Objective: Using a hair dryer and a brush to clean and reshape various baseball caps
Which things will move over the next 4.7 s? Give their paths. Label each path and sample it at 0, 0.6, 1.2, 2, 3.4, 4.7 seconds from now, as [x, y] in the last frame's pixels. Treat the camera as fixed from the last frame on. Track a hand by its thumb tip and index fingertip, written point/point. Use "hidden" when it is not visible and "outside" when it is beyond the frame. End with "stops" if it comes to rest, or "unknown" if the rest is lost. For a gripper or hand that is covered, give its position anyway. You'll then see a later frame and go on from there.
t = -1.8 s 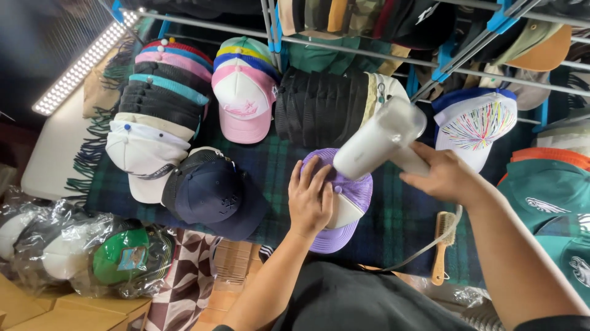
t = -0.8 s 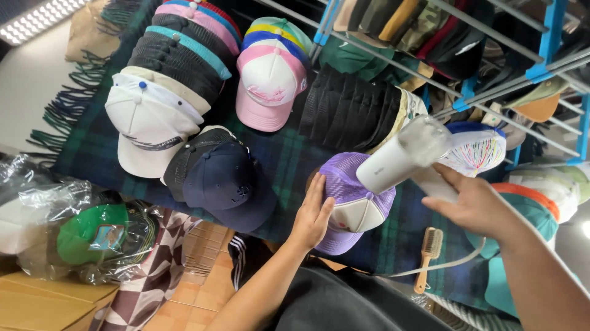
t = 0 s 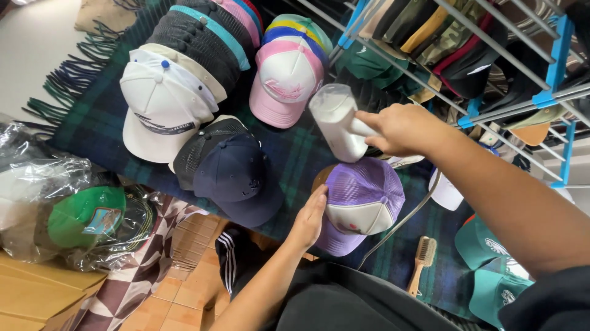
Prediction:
white handheld dryer: [339, 124] [304, 183] [398, 187] [412, 249] [431, 213] [346, 280]
purple and white mesh cap: [360, 204] [351, 216] [351, 206] [349, 202] [407, 205] [399, 212]
left hand: [322, 198]/[328, 187] [315, 229]/[314, 211] [313, 224]/[318, 218] [321, 224]/[320, 223] [397, 228]/[394, 235] [405, 198]/[409, 185]
right hand: [368, 142]/[359, 118] [344, 199]/[321, 177] [410, 235]/[425, 205] [395, 284]/[409, 275] [430, 241]/[431, 225] [320, 287]/[322, 293]

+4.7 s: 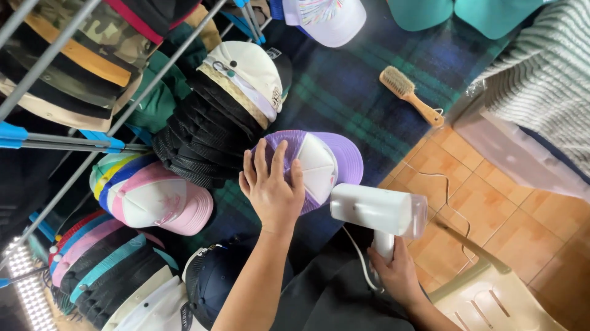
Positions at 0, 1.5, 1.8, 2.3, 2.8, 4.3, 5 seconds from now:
white handheld dryer: [380, 213] [348, 97] [329, 89] [308, 81] [267, 107] [343, 91] [344, 103]
purple and white mesh cap: [311, 169] [304, 162] [303, 172] [304, 173] [300, 184] [303, 181] [304, 180]
wooden brush: [409, 95] [409, 95] [409, 95] [409, 95] [409, 95] hidden [400, 77]
left hand: [295, 161]/[284, 144] [272, 168]/[257, 155] [289, 224]/[280, 214] [344, 190]/[347, 201] [319, 222]/[310, 211] [298, 213]/[305, 215] [269, 222]/[266, 216]
right hand: [372, 250]/[381, 245] [368, 127]/[364, 121] [355, 118]/[356, 117] [343, 107]/[346, 102] [316, 127]/[308, 107] [367, 115]/[373, 109] [395, 101]/[395, 91]

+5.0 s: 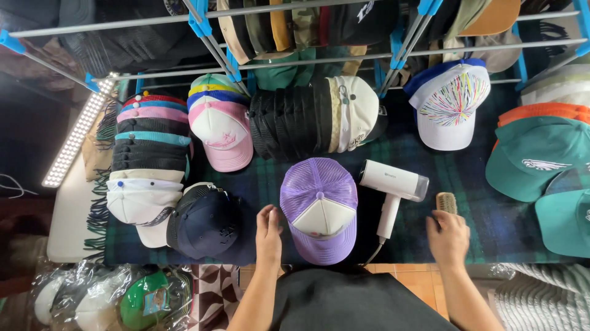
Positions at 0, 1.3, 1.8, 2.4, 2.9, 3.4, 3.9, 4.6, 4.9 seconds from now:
wooden brush: [447, 208] [317, 147] [260, 180] [311, 150] [363, 219] [359, 231] [289, 245] [335, 217] [342, 197]
left hand: [272, 212]/[273, 206] [323, 239]/[281, 217] [310, 246]/[295, 226] [304, 248]/[298, 236] [305, 239]/[296, 232] [299, 236]/[299, 224] [264, 213]/[290, 228] [303, 239]/[305, 235] [304, 239]/[306, 232]
right hand: [429, 220]/[436, 213] [337, 151]/[327, 146] [278, 181]/[286, 184] [330, 158]/[324, 149] [365, 238]/[370, 225] [361, 255]/[364, 239] [303, 264]/[298, 262] [339, 249]/[343, 228] [353, 223]/[349, 203]

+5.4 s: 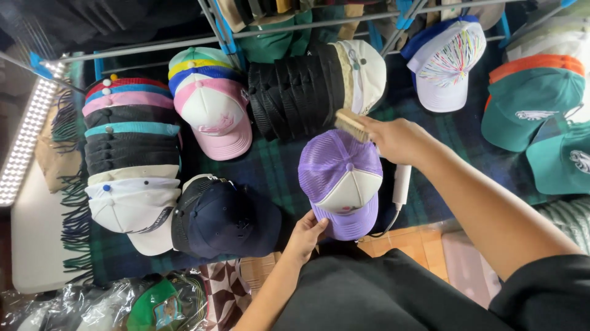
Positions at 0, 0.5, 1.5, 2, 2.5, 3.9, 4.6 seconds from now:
purple and white mesh cap: [341, 182] [344, 188] [342, 176] [344, 183] [335, 185] [345, 180] [363, 203]
wooden brush: [355, 126] [297, 139] [323, 201] [429, 205] [394, 158] [446, 185] [446, 185]
left hand: [329, 218]/[330, 209] [329, 218]/[331, 211] [323, 217]/[329, 214] [321, 218]/[329, 213] [317, 219]/[322, 214] [313, 185]/[298, 161] [323, 210]/[320, 188]
right hand: [371, 138]/[356, 125] [311, 144]/[311, 142] [347, 221]/[326, 208] [449, 222]/[431, 213] [394, 176]/[400, 158] [380, 171]/[379, 146] [408, 202]/[404, 166]

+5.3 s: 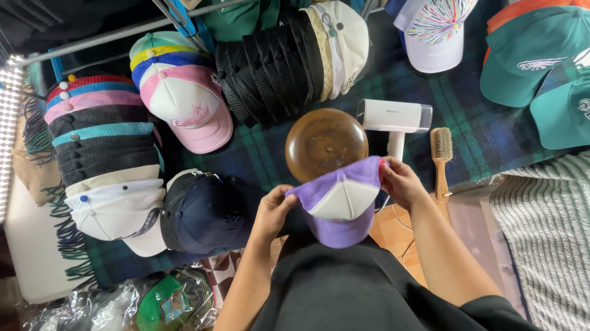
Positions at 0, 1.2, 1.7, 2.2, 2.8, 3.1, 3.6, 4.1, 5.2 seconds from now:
purple and white mesh cap: [339, 202] [339, 185] [337, 184] [339, 175] [343, 169] [338, 173] [337, 171] [337, 171] [353, 168]
left hand: [299, 194]/[299, 191] [305, 178]/[284, 168] [305, 200]/[295, 188] [298, 189]/[292, 178] [316, 205]/[298, 193] [321, 221]/[305, 202] [272, 295]/[271, 283] [275, 288]/[272, 277] [321, 204]/[322, 196]
right hand: [380, 164]/[375, 164] [361, 157]/[362, 132] [375, 144]/[363, 134] [374, 133]/[356, 139] [362, 180]/[358, 177] [375, 190]/[376, 173] [349, 231]/[349, 228] [350, 228]/[347, 222] [392, 166]/[372, 165]

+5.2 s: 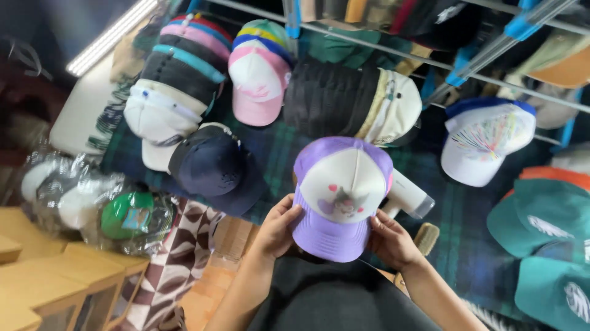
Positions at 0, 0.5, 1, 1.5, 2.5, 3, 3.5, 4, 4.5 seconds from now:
purple and white mesh cap: [340, 196] [384, 252] outside outside [515, 259] [470, 150] [491, 156] stops
left hand: [299, 206]/[304, 203] [340, 231]/[348, 226] [386, 326]/[394, 318] outside [432, 299]/[424, 277] unknown
right hand: [372, 218]/[358, 209] [388, 308]/[394, 277] outside outside [486, 303]/[483, 285] [457, 184]/[453, 186] [504, 321]/[526, 308] outside outside

